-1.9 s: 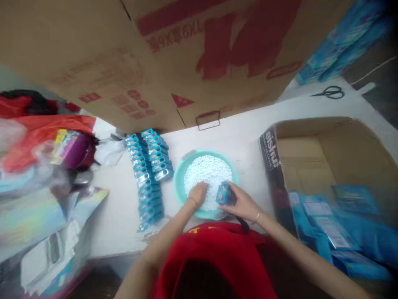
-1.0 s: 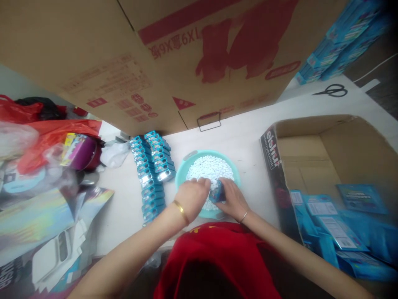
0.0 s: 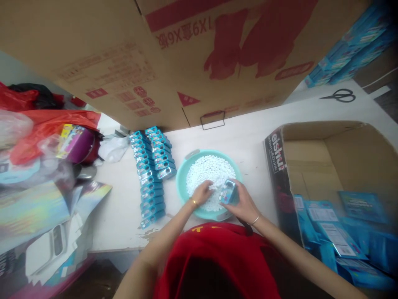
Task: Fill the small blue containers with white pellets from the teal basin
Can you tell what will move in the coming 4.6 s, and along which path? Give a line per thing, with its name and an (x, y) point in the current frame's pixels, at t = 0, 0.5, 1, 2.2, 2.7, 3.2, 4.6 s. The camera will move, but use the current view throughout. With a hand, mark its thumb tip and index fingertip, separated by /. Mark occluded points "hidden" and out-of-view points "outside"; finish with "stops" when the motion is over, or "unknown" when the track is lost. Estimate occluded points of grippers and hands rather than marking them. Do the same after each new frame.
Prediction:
metal scoop: (215, 187) (209, 187) (210, 180) (168, 171) (210, 183) hidden (213, 193)
small blue container: (228, 193) (218, 189) (218, 188) (164, 174) (166, 176) stops
small blue container: hidden hidden hidden hidden hidden (290, 206) (227, 192)
left hand: (212, 191)/(214, 186) (201, 193)/(205, 183) (208, 192)/(202, 192) (168, 179)/(164, 173) (202, 190)/(202, 184) (207, 191)/(212, 186) (204, 198)/(208, 191)
right hand: (223, 202)/(230, 180) (218, 197)/(220, 178) (214, 197)/(224, 178) (309, 204)/(328, 202) unknown

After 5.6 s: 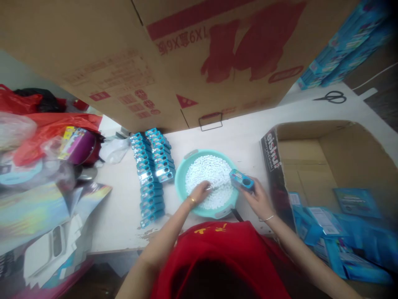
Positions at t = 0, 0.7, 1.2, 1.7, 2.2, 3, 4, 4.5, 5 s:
metal scoop: (216, 184) (212, 184) (211, 184) (210, 185) (213, 182) (212, 183) (208, 185) stops
small blue container: (243, 180) (220, 183) (240, 177) (229, 180) (222, 184) (236, 177) (240, 177) (227, 181) (219, 187)
left hand: (211, 190)/(211, 187) (203, 187)/(205, 187) (208, 188)/(211, 185) (202, 190)/(204, 186) (201, 184)/(203, 185) (205, 189)/(206, 185) (208, 193)/(212, 191) (199, 191)/(202, 186) (199, 192)/(201, 190)
right hand: (242, 188)/(244, 178) (229, 191)/(222, 180) (244, 185)/(243, 175) (238, 189)/(233, 177) (232, 191)/(224, 179) (243, 186)/(239, 174) (244, 185)/(243, 174) (236, 190)/(231, 178) (226, 194)/(220, 183)

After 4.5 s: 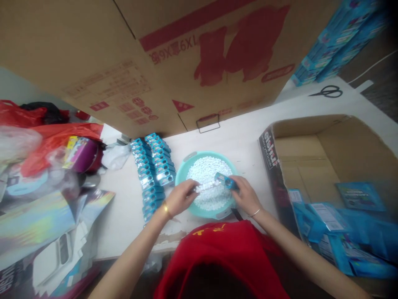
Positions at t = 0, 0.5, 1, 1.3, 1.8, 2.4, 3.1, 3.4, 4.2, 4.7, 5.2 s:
metal scoop: (205, 187) (207, 186) (171, 182) (160, 181) (177, 178) (217, 177) (235, 183) (233, 178) (221, 170) (239, 184) (240, 179)
small blue container: (226, 181) (218, 188) (176, 189) (165, 185) (172, 180) stops
small blue container: hidden hidden hidden hidden hidden (349, 178) (276, 188) (262, 176) (255, 173) (267, 167) (246, 177)
teal basin of white pellets: (208, 184) (208, 184) (207, 187) (211, 187) (232, 181) stops
left hand: (198, 193)/(200, 188) (197, 193)/(199, 191) (172, 195)/(169, 190) (161, 191)/(158, 187) (181, 190)/(175, 186) (214, 183)/(214, 180) (232, 191)/(234, 185) (226, 185)/(228, 180) (215, 176)/(217, 174) (233, 190)/(234, 186) (232, 183)/(234, 182)
right hand: (235, 189)/(229, 178) (225, 194)/(219, 183) (223, 172)/(227, 162) (237, 174)/(238, 171) (319, 191)/(325, 184) (337, 182)/(368, 164) (280, 187)/(277, 180) (267, 183)/(263, 172) (262, 181)/(258, 170) (271, 176)/(273, 167) (256, 185)/(249, 174)

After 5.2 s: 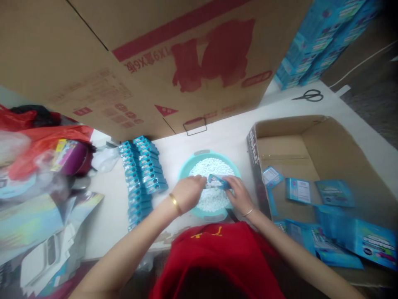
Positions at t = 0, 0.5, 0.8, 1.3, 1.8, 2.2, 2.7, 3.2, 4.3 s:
metal scoop: (210, 184) (204, 174) (206, 177) (212, 182) (202, 169) (206, 174) (213, 183) (204, 168) (214, 185)
small blue container: (220, 182) (232, 172) (235, 172) (225, 180) (229, 175) (234, 172) (223, 180) (228, 175) (222, 184)
left hand: (201, 188)/(205, 187) (198, 180)/(202, 179) (214, 195)/(216, 192) (204, 189)/(207, 186) (195, 177)/(199, 175) (210, 196)/(214, 193) (202, 190)/(206, 187) (197, 175)/(200, 174) (203, 192)/(206, 190)
right hand: (228, 189)/(222, 179) (238, 180)/(236, 171) (239, 180)/(239, 171) (233, 187)/(228, 176) (235, 183)/(233, 173) (237, 179)/(238, 171) (233, 188)/(227, 177) (235, 183)/(232, 173) (231, 191)/(226, 180)

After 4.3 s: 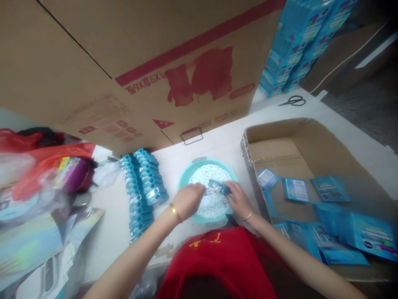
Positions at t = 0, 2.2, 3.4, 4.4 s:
metal scoop: (210, 189) hidden (202, 188) (198, 182)
small blue container: (219, 188) hidden hidden (158, 202)
small blue container: hidden hidden (242, 200) (224, 186)

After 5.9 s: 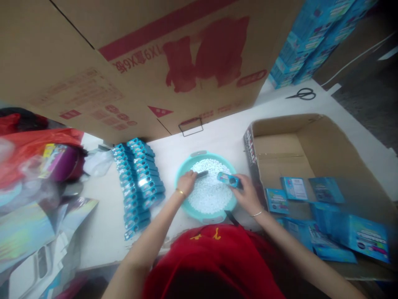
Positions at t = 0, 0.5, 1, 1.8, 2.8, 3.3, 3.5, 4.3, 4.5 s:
metal scoop: (201, 174) (215, 192) (215, 189) (216, 193) (204, 173) (213, 192) (207, 193) (224, 200) (163, 203)
small blue container: (229, 179) (236, 178) (218, 187) (236, 177) (235, 178) (236, 182) (225, 187) (223, 208) (174, 204)
left hand: (196, 180)/(199, 179) (209, 198)/(210, 193) (206, 196)/(208, 194) (211, 199)/(211, 195) (199, 181)/(201, 179) (206, 199)/(206, 194) (200, 199)/(202, 194) (217, 214)/(214, 205) (167, 215)/(162, 208)
right hand: (231, 186)/(232, 177) (236, 184)/(240, 175) (225, 193)/(219, 184) (235, 184)/(240, 175) (234, 185)/(238, 176) (236, 188)/(240, 179) (231, 193)/(228, 183) (237, 209)/(239, 193) (267, 199)/(273, 177)

